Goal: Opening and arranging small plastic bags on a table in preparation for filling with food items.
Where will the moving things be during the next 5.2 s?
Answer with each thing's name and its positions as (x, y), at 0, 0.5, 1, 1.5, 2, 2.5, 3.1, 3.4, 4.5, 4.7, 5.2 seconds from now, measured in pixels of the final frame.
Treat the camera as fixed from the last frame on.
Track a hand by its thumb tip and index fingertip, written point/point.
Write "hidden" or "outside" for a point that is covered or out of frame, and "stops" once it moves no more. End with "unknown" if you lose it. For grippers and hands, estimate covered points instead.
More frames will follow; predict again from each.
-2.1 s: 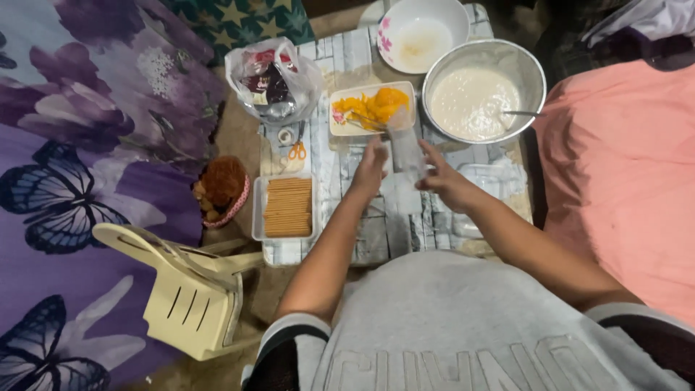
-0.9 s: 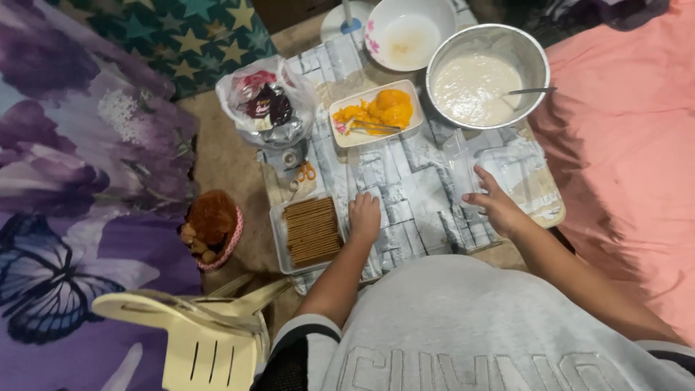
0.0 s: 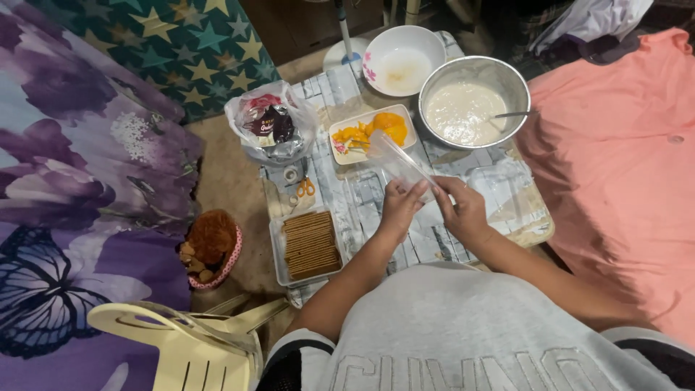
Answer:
stack of clear plastic containers: (400, 163) (401, 172) (404, 174) (406, 178) (416, 185) (408, 195) (422, 224) (422, 226) (420, 231) (422, 230) (431, 233)
left hand: (427, 179)/(404, 178) (431, 187)/(404, 186) (433, 195)/(403, 189) (441, 198)/(404, 190) (445, 216)/(407, 189) (441, 220)/(403, 183) (382, 203)/(436, 192) (390, 206)/(439, 199) (384, 191)/(412, 188) (386, 188)/(417, 183) (399, 186)/(443, 185)
right hand: (431, 187)/(428, 179) (441, 181)/(434, 184) (449, 184)/(440, 189) (458, 184)/(445, 187) (449, 191)/(434, 196) (434, 209)/(434, 202) (443, 184)/(439, 171) (449, 185)/(447, 176) (456, 203)/(461, 203) (453, 200)/(447, 177) (450, 197)/(451, 187)

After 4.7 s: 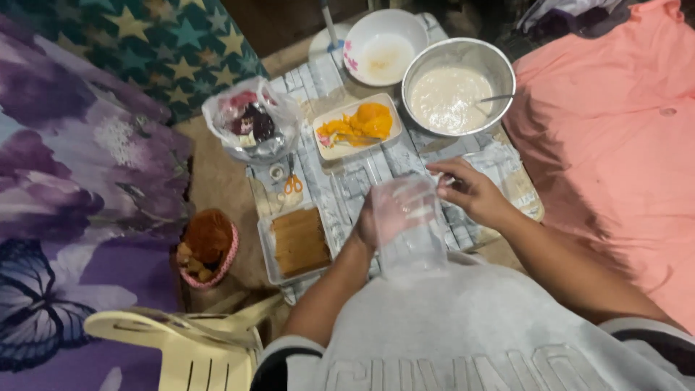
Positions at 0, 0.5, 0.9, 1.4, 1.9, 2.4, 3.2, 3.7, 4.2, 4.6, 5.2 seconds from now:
left hand: (370, 184)/(401, 177) (382, 182)/(427, 177) (388, 176)/(429, 180) (394, 177)/(422, 181) (376, 176)/(404, 177) (382, 172)/(403, 172) (383, 183)/(410, 182) (383, 181)/(413, 182) (390, 179)/(422, 181) stops
right hand: (438, 192)/(431, 169) (435, 190)/(435, 179) (438, 186)/(436, 180) (435, 189)/(439, 183) (443, 181)/(443, 180) (423, 182)/(430, 174) (428, 195)/(434, 186) (429, 197)/(427, 179) (437, 193)/(432, 182) (433, 198)/(435, 186) (430, 195)/(438, 190)

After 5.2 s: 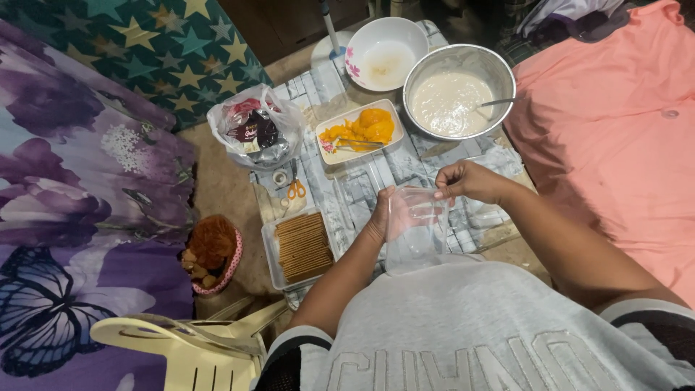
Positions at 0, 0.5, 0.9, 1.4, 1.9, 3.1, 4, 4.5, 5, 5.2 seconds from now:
stack of clear plastic containers: (417, 229) (389, 195) (408, 201) (409, 175) (415, 178) (417, 183) (403, 194) (413, 194) (410, 199) (411, 200)
left hand: (393, 185)/(424, 188) (347, 164)/(369, 153) (382, 182)/(386, 161) (439, 195)/(397, 150) (428, 193)/(395, 154) (440, 221)/(397, 158) (376, 180)/(409, 184) (396, 184)/(417, 194) (400, 193)/(417, 201) (404, 196)/(420, 203)
right hand: (431, 199)/(439, 194) (431, 205)/(426, 206) (414, 247)/(413, 182) (418, 210)/(412, 172) (431, 221)/(403, 180) (429, 238)/(408, 185) (431, 221)/(417, 193) (446, 230)/(419, 196) (435, 238)/(414, 207) (438, 239)/(417, 211)

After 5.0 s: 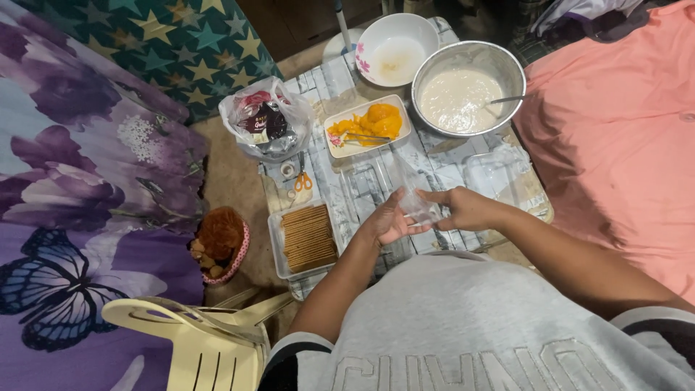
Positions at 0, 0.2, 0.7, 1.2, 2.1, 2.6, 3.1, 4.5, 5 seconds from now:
stack of clear plastic containers: (414, 190) (415, 191) (409, 193) (409, 196) (400, 176) (406, 175) stops
left hand: (404, 185)/(422, 194) (408, 187)/(424, 196) (421, 201)/(405, 186) (424, 209)/(392, 185) (427, 193)/(371, 177) (434, 202)/(377, 168) (442, 209)/(387, 169) (429, 188)/(385, 158) (426, 192)/(388, 165)
right hand: (438, 229)/(418, 198) (440, 230)/(420, 202) (426, 229)/(420, 209) (428, 228)/(416, 214) (433, 180)/(426, 183) (430, 169)/(427, 179) (433, 159)/(431, 177) (428, 164)/(424, 164) (422, 168)/(422, 166)

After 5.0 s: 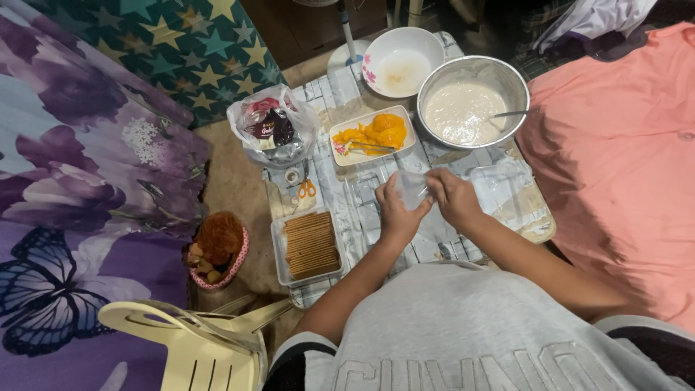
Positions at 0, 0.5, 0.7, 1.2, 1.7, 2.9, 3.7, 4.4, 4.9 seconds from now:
stack of clear plastic containers: (413, 188) (422, 208) (424, 210) (429, 215) (428, 220) stops
left hand: (431, 203)/(394, 175) (437, 226)/(403, 191) (441, 228)/(407, 193) (444, 230)/(408, 192) (443, 244)/(413, 196) (457, 258)/(438, 210) (447, 256)/(426, 207) stops
right hand: (427, 179)/(427, 177) (443, 192)/(440, 202) (445, 197)/(440, 208) (448, 196)/(445, 206) (440, 199)/(437, 191) (446, 206)/(446, 203) (444, 209)/(440, 215) (441, 208)/(442, 206) (439, 205)/(444, 208)

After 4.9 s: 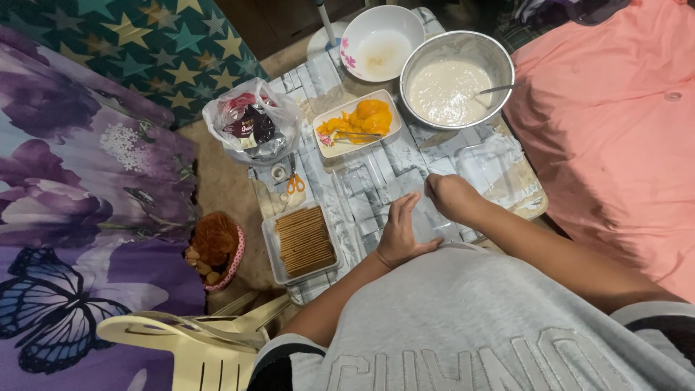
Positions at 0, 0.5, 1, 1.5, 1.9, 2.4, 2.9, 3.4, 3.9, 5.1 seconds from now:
stack of clear plastic containers: (424, 210) (420, 209) (425, 215) (424, 214) (425, 215) (384, 168) (392, 152) (392, 157) (397, 162) (414, 206)
left hand: (444, 239)/(418, 195) (435, 238)/(417, 188) (433, 235)/(424, 181) (443, 238)/(430, 185) (441, 238)/(430, 187) (340, 151)/(365, 122) (353, 159)/(403, 151) (361, 158)/(405, 154) (365, 168)/(408, 156) (381, 198)/(421, 191)
right hand: (430, 191)/(436, 193) (437, 189)/(436, 184) (434, 182)/(433, 182) (438, 183)/(434, 183) (436, 183)/(432, 186) (424, 148)/(417, 155) (427, 173)/(429, 171) (431, 191)/(436, 189) (425, 197)/(428, 206) (438, 177)/(444, 168)

